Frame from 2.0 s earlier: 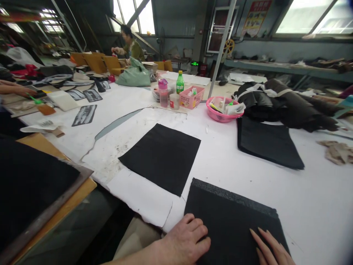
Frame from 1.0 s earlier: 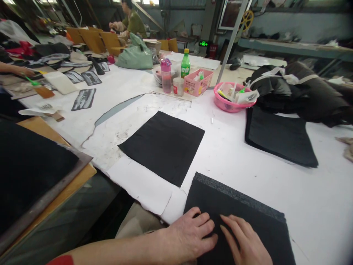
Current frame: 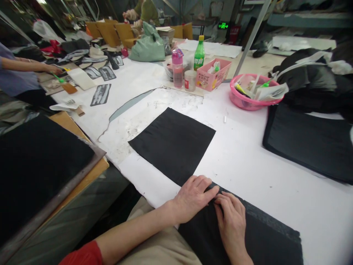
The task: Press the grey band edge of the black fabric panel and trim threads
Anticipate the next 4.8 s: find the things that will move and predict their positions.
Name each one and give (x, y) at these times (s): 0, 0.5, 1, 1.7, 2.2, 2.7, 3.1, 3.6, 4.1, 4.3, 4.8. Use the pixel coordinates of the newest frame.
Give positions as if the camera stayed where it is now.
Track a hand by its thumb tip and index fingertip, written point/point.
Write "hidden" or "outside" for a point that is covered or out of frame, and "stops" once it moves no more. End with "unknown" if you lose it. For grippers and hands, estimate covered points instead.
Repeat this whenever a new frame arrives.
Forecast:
black fabric panel with grey band edge: (234, 239) (236, 243) (237, 247) (237, 241) (240, 241) (243, 242) (245, 241) (246, 241) (246, 241) stops
left hand: (212, 201)/(217, 189) (211, 200)/(207, 196) (211, 200)/(208, 195) (208, 187)/(208, 187) (205, 186)/(204, 188) (204, 187)/(205, 188) (204, 188)/(204, 188) (204, 188)/(205, 187) (202, 187)/(204, 187) (199, 186)/(201, 185) (204, 195)/(211, 189)
right hand: (217, 203)/(215, 202) (233, 209)/(240, 213) (286, 237)/(290, 235) (218, 197)/(215, 193) (221, 198)/(213, 189) stops

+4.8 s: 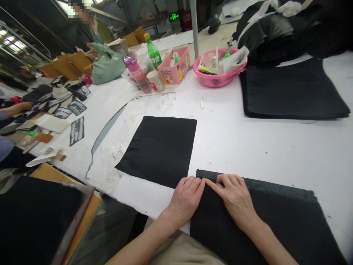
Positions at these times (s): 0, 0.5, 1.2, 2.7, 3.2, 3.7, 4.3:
black fabric panel with grey band edge: (257, 223) (259, 225) (260, 227) (262, 231) stops
left hand: (202, 190)/(207, 181) (201, 191)/(209, 182) (202, 191)/(209, 181) (210, 193)/(218, 184) (211, 193)/(222, 185) (218, 194)/(230, 186) (221, 194)/(234, 187)
right hand: (219, 185)/(207, 179) (229, 188)/(218, 182) (229, 188)/(218, 182) (235, 188)/(225, 185) (242, 190)/(231, 186) (245, 190)/(235, 187) (254, 193)/(242, 189)

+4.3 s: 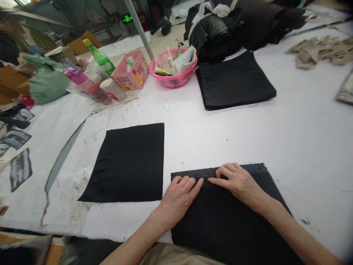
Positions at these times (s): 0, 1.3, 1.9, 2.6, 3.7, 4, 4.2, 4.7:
left hand: (193, 190)/(203, 180) (205, 188)/(216, 179) (212, 188)/(223, 178) (218, 189)/(230, 179) (228, 186)/(240, 176) (231, 186)/(243, 176) (233, 187)/(245, 177) (240, 187)/(251, 177)
right hand: (219, 180)/(209, 179) (235, 180)/(224, 178) (242, 179)/(231, 177) (247, 179)/(235, 177) (258, 179)/(246, 177) (263, 179)/(250, 177) (267, 179)/(253, 177) (272, 180)/(258, 177)

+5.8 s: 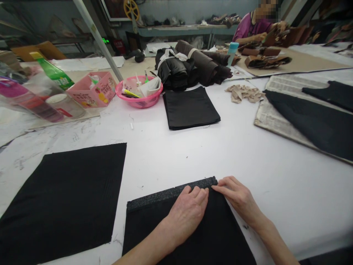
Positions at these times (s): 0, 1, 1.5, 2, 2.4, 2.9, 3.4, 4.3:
left hand: (202, 200)/(209, 189) (205, 201)/(212, 188) (208, 200)/(212, 191) (210, 200)/(215, 188) (210, 199)/(215, 188) (210, 199)/(215, 188) (210, 198)/(214, 189) (211, 201)/(216, 189)
right hand: (222, 190)/(213, 188) (224, 190)/(217, 187) (226, 190)/(216, 186) (227, 189)/(218, 185) (226, 188)/(218, 186) (227, 189)/(220, 183) (225, 188)/(217, 185) (230, 191)/(219, 185)

